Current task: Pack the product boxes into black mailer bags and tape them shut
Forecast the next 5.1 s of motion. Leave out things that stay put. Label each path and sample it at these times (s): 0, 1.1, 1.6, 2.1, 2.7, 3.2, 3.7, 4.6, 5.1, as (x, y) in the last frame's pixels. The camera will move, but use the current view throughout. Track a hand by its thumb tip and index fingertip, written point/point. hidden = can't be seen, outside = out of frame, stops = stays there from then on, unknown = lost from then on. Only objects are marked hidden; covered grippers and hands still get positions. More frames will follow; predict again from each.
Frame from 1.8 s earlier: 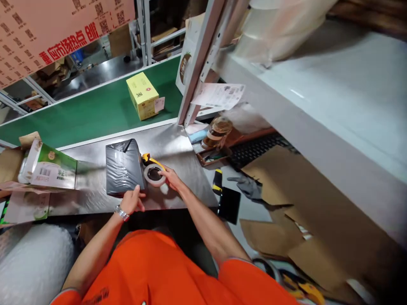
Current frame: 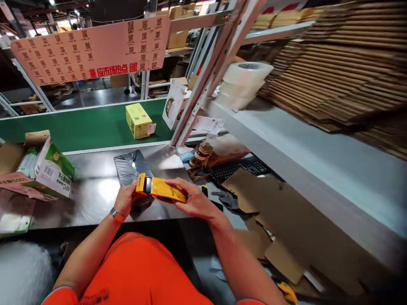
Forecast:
black plastic-wrapped parcel: (134, 172) (137, 181) (136, 167) (131, 158) (127, 156) (124, 163) (119, 172) (118, 173) (120, 176)
yellow tape dispenser with clear tape: (159, 189) (159, 172) (153, 157) (153, 156) (159, 194) (141, 211) (132, 198) (95, 224) (177, 174)
left hand: (137, 179)/(144, 185) (121, 197)/(112, 185) (131, 177)/(123, 160) (121, 138)/(119, 137) (108, 142)/(104, 142) (103, 148)/(101, 149) (105, 186)/(104, 194) (105, 186)/(102, 192) (103, 164)/(95, 167)
right hand: (175, 200)/(164, 183) (161, 182)/(156, 172) (159, 170)/(153, 162) (157, 164)/(153, 158) (158, 203)/(155, 192) (139, 217)/(145, 204) (135, 203)/(136, 197) (104, 226)/(100, 218) (175, 185)/(175, 176)

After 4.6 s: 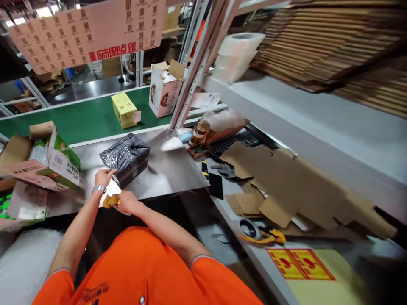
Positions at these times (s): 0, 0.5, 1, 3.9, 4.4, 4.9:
black plastic-wrapped parcel: (125, 158) (128, 161) (139, 172) (166, 156) stops
yellow tape dispenser with clear tape: (113, 202) (181, 153) (191, 144) stops
yellow-green product box: (125, 110) (125, 110) (125, 110) (85, 166) (95, 152) (98, 159)
white shipping label: (205, 100) (205, 100) (205, 100) (205, 100) (205, 100) (187, 118)
left hand: (116, 170)/(113, 176) (112, 150)/(103, 155) (127, 173)/(115, 175) (78, 197)/(75, 197) (113, 166)/(105, 156) (172, 151)/(168, 148)
right hand: (119, 206)/(114, 200) (179, 164)/(179, 156) (155, 150)/(149, 158) (91, 183)/(97, 186) (189, 128)/(195, 128) (194, 116)/(196, 125)

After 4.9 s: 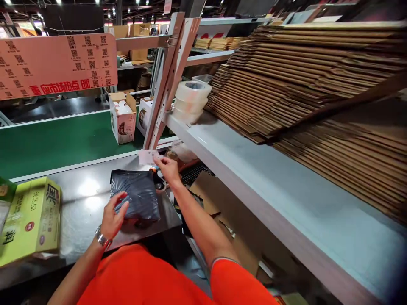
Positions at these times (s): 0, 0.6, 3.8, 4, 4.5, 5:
white shipping label: (148, 157) (129, 201) (120, 189) stops
yellow sticker backing sheet: outside outside (223, 284) (202, 259) (163, 239) (155, 246)
red and yellow fragile sticker: outside outside (198, 260) (177, 240) (161, 239) (152, 242)
left hand: (128, 201)/(127, 194) (129, 214)/(129, 216) (173, 243)/(185, 214) (168, 265)/(184, 221) (143, 235)/(141, 230) (129, 233)/(125, 229)
right hand: (154, 156)/(157, 164) (126, 217)/(127, 214) outside outside (165, 261)/(159, 242) (140, 238)/(142, 237)

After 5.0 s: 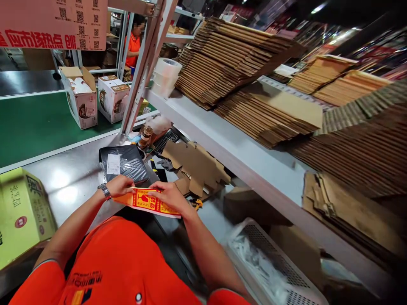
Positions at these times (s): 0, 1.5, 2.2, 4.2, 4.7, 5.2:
yellow sticker backing sheet: (148, 202) (117, 197) (84, 157) hidden hidden hidden
red and yellow fragile sticker: (145, 200) (134, 161) (133, 160) (136, 165) stops
left hand: (139, 192)/(132, 192) (108, 189)/(100, 198) (74, 171)/(75, 173) (13, 277)/outside (19, 263)/outside (62, 258)/(29, 286)
right hand: (149, 191)/(149, 191) (136, 159)/(138, 160) (121, 175)/(123, 164) unknown

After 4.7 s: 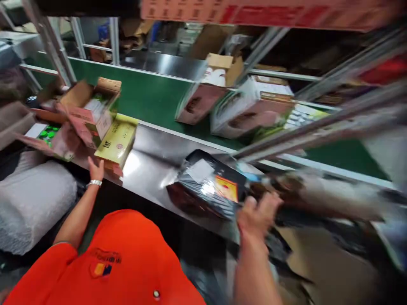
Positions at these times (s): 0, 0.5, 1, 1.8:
left hand: (103, 161)/(91, 157) (120, 181)/(101, 174) (125, 160)/(111, 151) (132, 151)/(121, 139)
right hand: (252, 192)/(255, 182) (205, 170)/(215, 163) (219, 116)/(217, 112) unknown

